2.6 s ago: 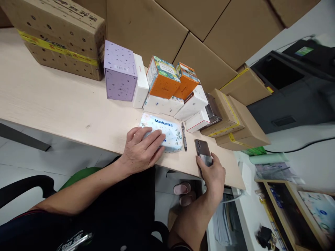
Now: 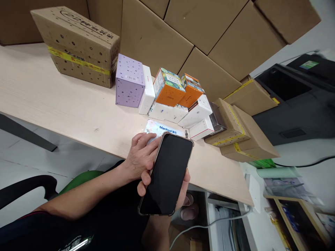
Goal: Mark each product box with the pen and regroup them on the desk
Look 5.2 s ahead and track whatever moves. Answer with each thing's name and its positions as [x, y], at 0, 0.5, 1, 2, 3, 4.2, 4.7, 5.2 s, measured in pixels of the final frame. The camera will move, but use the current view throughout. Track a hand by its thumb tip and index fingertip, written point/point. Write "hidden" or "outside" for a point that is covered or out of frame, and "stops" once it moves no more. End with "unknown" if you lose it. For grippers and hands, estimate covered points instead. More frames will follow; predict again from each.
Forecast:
light blue tissue pack: [165, 130] [165, 130] [165, 140] [65, 77] [64, 74] stops
smartphone in clear case: [166, 174] [167, 174] [221, 190] [203, 165] [211, 172] stops
purple tea box: [130, 82] [130, 82] [130, 82] [130, 82] [119, 95] [166, 138] [164, 140] [172, 136]
right hand: [184, 167]/[150, 165] [186, 165]/[150, 164] [224, 187]/[223, 176] [200, 169]/[206, 159] [187, 166]/[185, 160] [188, 164]/[180, 153] [190, 161]/[181, 148] [182, 158]/[188, 146]

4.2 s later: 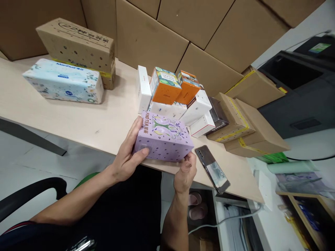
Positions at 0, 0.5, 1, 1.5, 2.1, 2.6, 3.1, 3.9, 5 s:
purple tea box: [163, 137] [162, 138] [170, 134] [168, 134] [169, 133] [170, 137] [165, 136] [165, 137] [169, 136]
black and grey pen: [189, 131] [189, 131] hidden hidden hidden [249, 148] [206, 124] [209, 126] hidden
left hand: [147, 150]/[141, 120] [144, 135]/[141, 117] [150, 146]/[149, 119] [147, 145]/[146, 126] [150, 145]/[149, 112] [149, 151]/[152, 115] [152, 151]/[153, 116] [149, 152]/[152, 117] [147, 151]/[150, 117]
right hand: [187, 161]/[180, 150] [189, 158]/[180, 145] [182, 156]/[188, 143] [187, 154]/[187, 148] [186, 149]/[185, 150] [227, 137]/[226, 134] [181, 122]/[180, 127] [185, 120]/[183, 126] [197, 146]/[202, 144]

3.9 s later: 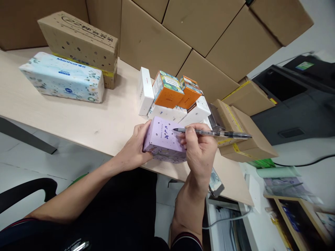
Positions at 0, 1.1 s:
right hand: [189, 126]/[186, 131] [196, 150]/[200, 148]

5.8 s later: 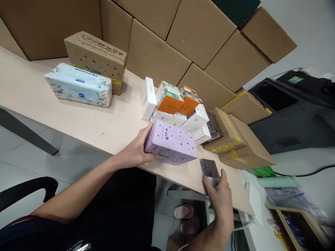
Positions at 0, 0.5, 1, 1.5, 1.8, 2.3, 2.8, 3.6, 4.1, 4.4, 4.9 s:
purple tea box: [171, 142] [143, 129] [64, 50] [68, 50] stops
flat white power bank box: [149, 98] [149, 98] [149, 98] [149, 98] [151, 92] [144, 95] [140, 95] [155, 157] [167, 148] [171, 137] [169, 139]
left hand: [157, 157]/[155, 121] [130, 150]/[126, 109] [56, 61]/[43, 32] [86, 78]/[67, 54] [151, 113]/[157, 98] [136, 100]/[134, 91] [148, 107]/[140, 99] [121, 168]/[150, 159] [147, 135]/[144, 134] [144, 136]/[145, 124] [143, 137]/[146, 121]
right hand: [205, 175]/[221, 170] [205, 176]/[213, 170] [204, 176]/[210, 171] [204, 176]/[211, 171] [204, 176]/[210, 171] [204, 176]/[211, 172] [205, 176]/[211, 172] [204, 174]/[209, 169] [186, 166]/[181, 165] [183, 158]/[186, 153] [179, 161]/[182, 158]

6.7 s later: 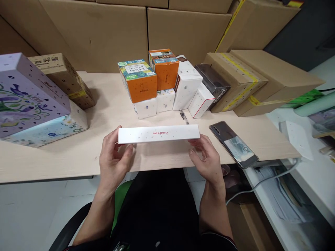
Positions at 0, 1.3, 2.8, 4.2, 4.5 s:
smartphone in clear case: [233, 144] [233, 144] [233, 144] [225, 137] [226, 139]
black and grey pen: [184, 117] [264, 151] [219, 145] [200, 137] [200, 137]
left hand: [133, 146]/[121, 128] [141, 148]/[135, 135] [141, 148]/[137, 136] [138, 145]/[132, 132] [138, 146]/[133, 133]
right hand: [190, 150]/[190, 135] [246, 142]/[239, 140] [189, 135]/[186, 136] [222, 145]/[233, 134] [222, 147]/[234, 136]

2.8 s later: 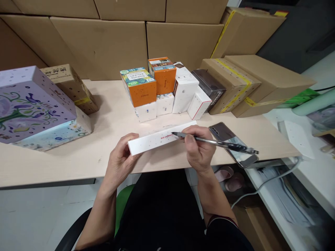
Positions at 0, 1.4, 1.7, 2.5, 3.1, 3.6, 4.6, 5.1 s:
smartphone in clear case: [232, 142] [225, 137] [226, 140] [184, 175] [171, 167] [168, 165] [170, 164] [168, 163]
black and grey pen: [216, 143] [197, 136] stops
flat white power bank box: [161, 138] [159, 134] [160, 134] [156, 137] [139, 143] hidden hidden [138, 143]
right hand: [187, 135]/[185, 136] [221, 145]/[232, 134] [222, 147]/[233, 136] [202, 159]/[162, 171] [191, 153]/[150, 162] [186, 148]/[147, 157] [189, 151]/[150, 155] [183, 148]/[150, 150]

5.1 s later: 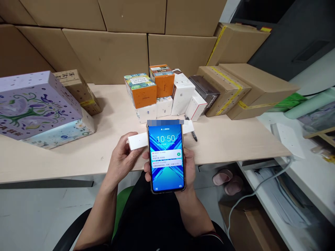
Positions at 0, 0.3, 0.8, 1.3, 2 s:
smartphone in clear case: [166, 157] [170, 157] [229, 142] [217, 137] [219, 137]
flat white power bank box: [139, 141] [142, 141] [145, 142] [92, 124] [93, 106]
right hand: [180, 144]/[151, 146] [185, 145]/[155, 144] [224, 150]/[233, 137] [214, 143]/[226, 133] [215, 140]/[222, 129]

